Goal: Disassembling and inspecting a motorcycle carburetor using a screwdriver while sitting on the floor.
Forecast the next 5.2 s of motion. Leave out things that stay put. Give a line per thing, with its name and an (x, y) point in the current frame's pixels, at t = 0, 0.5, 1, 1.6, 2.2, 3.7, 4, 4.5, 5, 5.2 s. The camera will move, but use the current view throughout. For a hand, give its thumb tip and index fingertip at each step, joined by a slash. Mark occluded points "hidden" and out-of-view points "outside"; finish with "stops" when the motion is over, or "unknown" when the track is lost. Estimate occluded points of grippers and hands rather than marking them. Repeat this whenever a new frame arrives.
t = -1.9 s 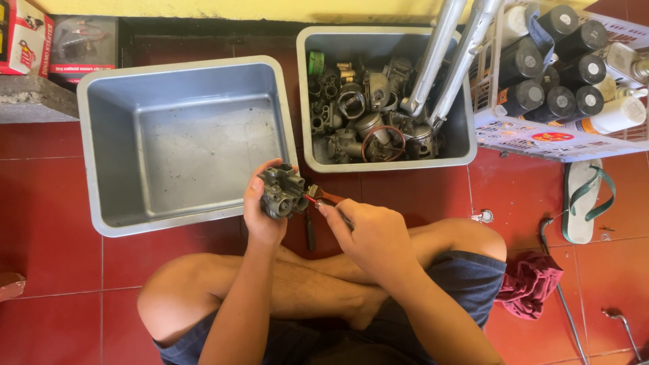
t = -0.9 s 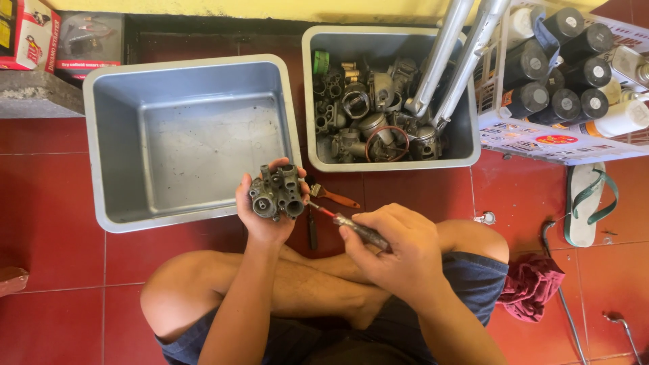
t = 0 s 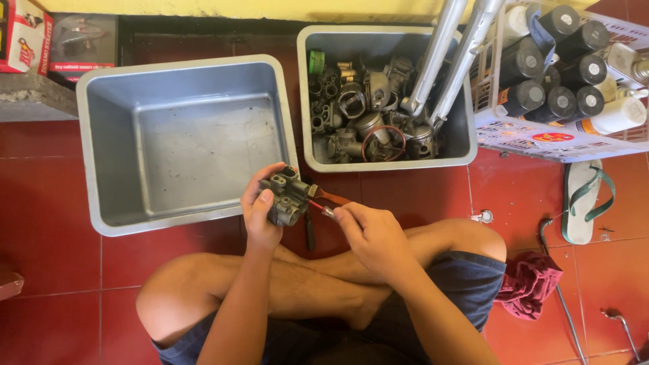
grey metal carburetor body: (286, 197) (289, 197) (290, 195) (295, 197) (297, 198) (283, 197) (282, 205) (292, 206) (304, 213) (300, 210)
red-shaft screwdriver: (329, 212) (328, 212) (328, 212) (334, 214) (347, 232) (340, 187) stops
orange-handled brush: (331, 197) (331, 197) (331, 197) (331, 197) (331, 197) (327, 200) (374, 189) (329, 236) (348, 217) (330, 255)
left hand: (266, 192)/(280, 166) (273, 191)/(282, 166) (271, 186)/(284, 165) (277, 185)/(288, 166) (263, 179)/(285, 176) (239, 181)/(279, 172) (236, 182)/(285, 179) (246, 182)/(298, 184) (289, 184)/(311, 194) (291, 193)/(307, 202)
right hand: (342, 214)/(337, 225) (338, 217)/(339, 218) (335, 212)/(337, 215) (335, 219)/(334, 211) (340, 241)/(347, 228) (336, 208)/(339, 197) (394, 189)/(396, 185) (305, 245)/(309, 229) (327, 209)/(329, 199) (320, 230)/(312, 228)

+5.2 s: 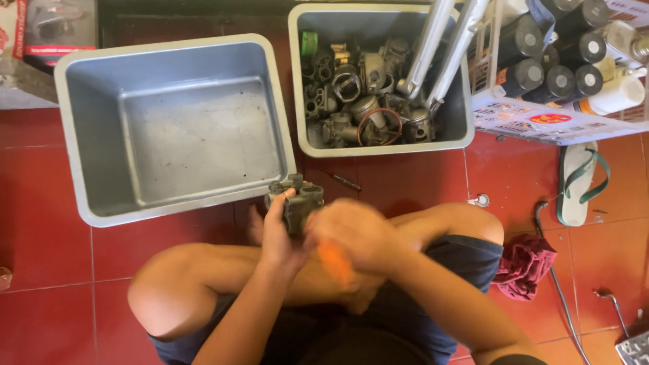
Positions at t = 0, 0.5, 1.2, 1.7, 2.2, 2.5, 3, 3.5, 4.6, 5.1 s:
grey metal carburetor body: (298, 204) (301, 207) (301, 201) (299, 203) (306, 208) (300, 211) (308, 215) (305, 213) (312, 214) (314, 209)
orange-handled brush: (331, 253) (324, 268) (350, 221) (345, 249) (332, 288) (328, 291) (365, 226) (360, 202) (349, 282) (348, 256)
left hand: (289, 186)/(306, 196) (289, 187)/(306, 195) (294, 178)/(306, 182) (292, 179)/(302, 190) (290, 180)/(322, 194) (288, 184)/(316, 197) (274, 181)/(325, 182) (271, 175)/(317, 183) (315, 199)/(320, 188) (304, 197)/(314, 187)
right hand: (320, 226)/(311, 224) (319, 245)/(309, 237) (326, 215)/(328, 201) (329, 225)/(322, 222) (310, 273)/(314, 267) (306, 280)/(310, 269) (335, 221)/(338, 223) (334, 205)/(340, 196) (326, 276)/(324, 258) (326, 247)/(324, 237)

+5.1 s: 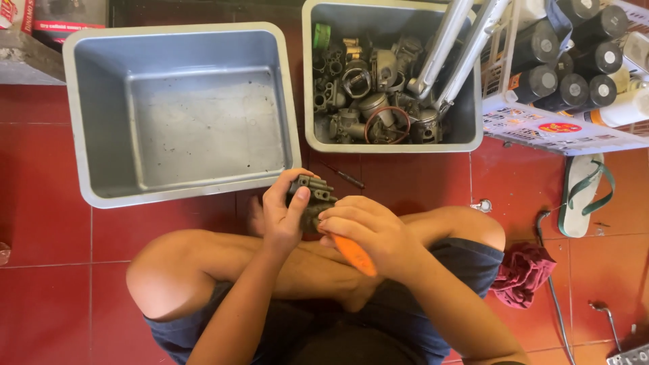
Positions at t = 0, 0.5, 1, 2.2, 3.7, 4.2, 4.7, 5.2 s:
grey metal carburetor body: (313, 200) (299, 205) (300, 206) (307, 222) (306, 216) stops
orange-handled brush: (347, 247) (358, 202) (352, 245) (370, 216) (352, 283) (363, 237) (357, 254) (337, 282)
left hand: (305, 187)/(315, 177) (276, 184)/(300, 177) (274, 171)/(306, 176) (293, 177)/(324, 194) (279, 173)/(322, 190) (290, 170)/(323, 186) (291, 172)/(316, 187) (289, 186)/(318, 191)
right hand: (326, 238)/(323, 228) (348, 216)/(348, 209) (341, 219)/(337, 221) (341, 218)/(345, 207) (323, 259)/(321, 244) (330, 220)/(337, 215) (341, 243)/(335, 223) (312, 267)/(314, 256)

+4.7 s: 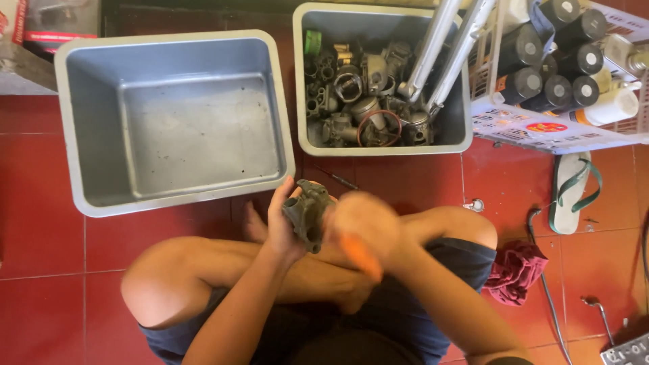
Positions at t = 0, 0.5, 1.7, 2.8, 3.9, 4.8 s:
orange-handled brush: (356, 252) (336, 281) (353, 222) (339, 258) (358, 243) (345, 240)
left hand: (291, 173)/(315, 188) (289, 187)/(317, 192) (299, 177)/(308, 180) (300, 176)/(309, 179) (291, 177)/(319, 174) (275, 181)/(302, 181)
right hand: (340, 242)/(334, 223) (312, 266)/(313, 255) (331, 224)/(337, 208) (338, 255)/(319, 238) (332, 220)/(336, 216) (328, 235)/(334, 228)

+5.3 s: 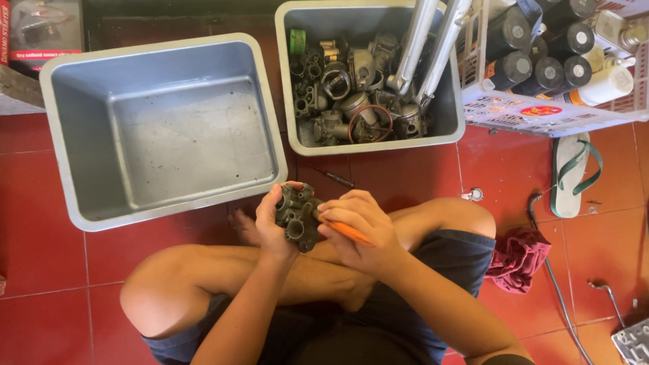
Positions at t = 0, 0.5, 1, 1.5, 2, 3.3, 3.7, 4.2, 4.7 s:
orange-handled brush: (343, 229) (331, 225) (331, 224) (339, 218) (333, 222) (330, 277) (333, 260) (332, 274) (352, 237)
right hand: (316, 226)/(322, 217) (314, 224)/(316, 216) (315, 228)/(321, 224) (317, 219)/(319, 211) (318, 228)/(325, 229) (308, 263)/(305, 252) (331, 272)/(313, 242) (303, 264)/(308, 253) (332, 236)/(328, 224)

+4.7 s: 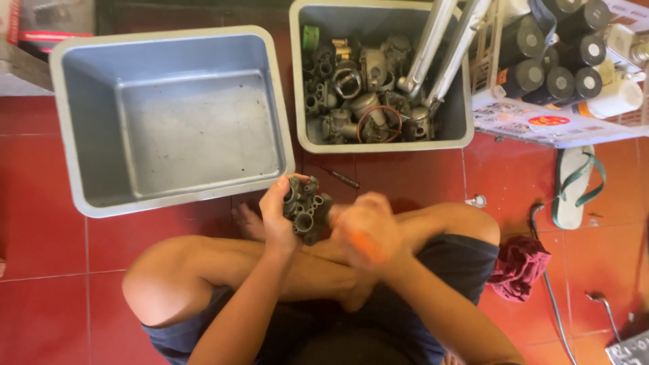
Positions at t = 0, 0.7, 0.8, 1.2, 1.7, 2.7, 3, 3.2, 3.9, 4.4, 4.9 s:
grey metal carburetor body: (306, 209) (303, 207) (301, 210) (318, 197) (309, 193) (309, 202) (309, 197) (303, 194) stops
orange-handled brush: (358, 239) (338, 280) (359, 223) (383, 178) (376, 168) (357, 222) (350, 217) (352, 197) (352, 219) (341, 220) (333, 244)
left hand: (282, 177)/(306, 180) (272, 177)/(302, 181) (272, 177)/(301, 180) (282, 181)/(311, 170) (272, 170)/(309, 164) (283, 178)/(309, 176) (279, 172)/(306, 166) (271, 171)/(296, 170) (280, 169)/(302, 173) (279, 174)/(297, 177) (276, 175)/(295, 176)
right hand: (338, 236)/(335, 224) (309, 254)/(314, 251) (332, 216)/(339, 210) (378, 177)/(368, 180) (353, 175)/(355, 170) (334, 220)/(336, 214) (331, 211)/(336, 207) (330, 201)/(336, 195) (333, 218)/(332, 214) (324, 229)/(331, 228) (309, 249)/(313, 238)

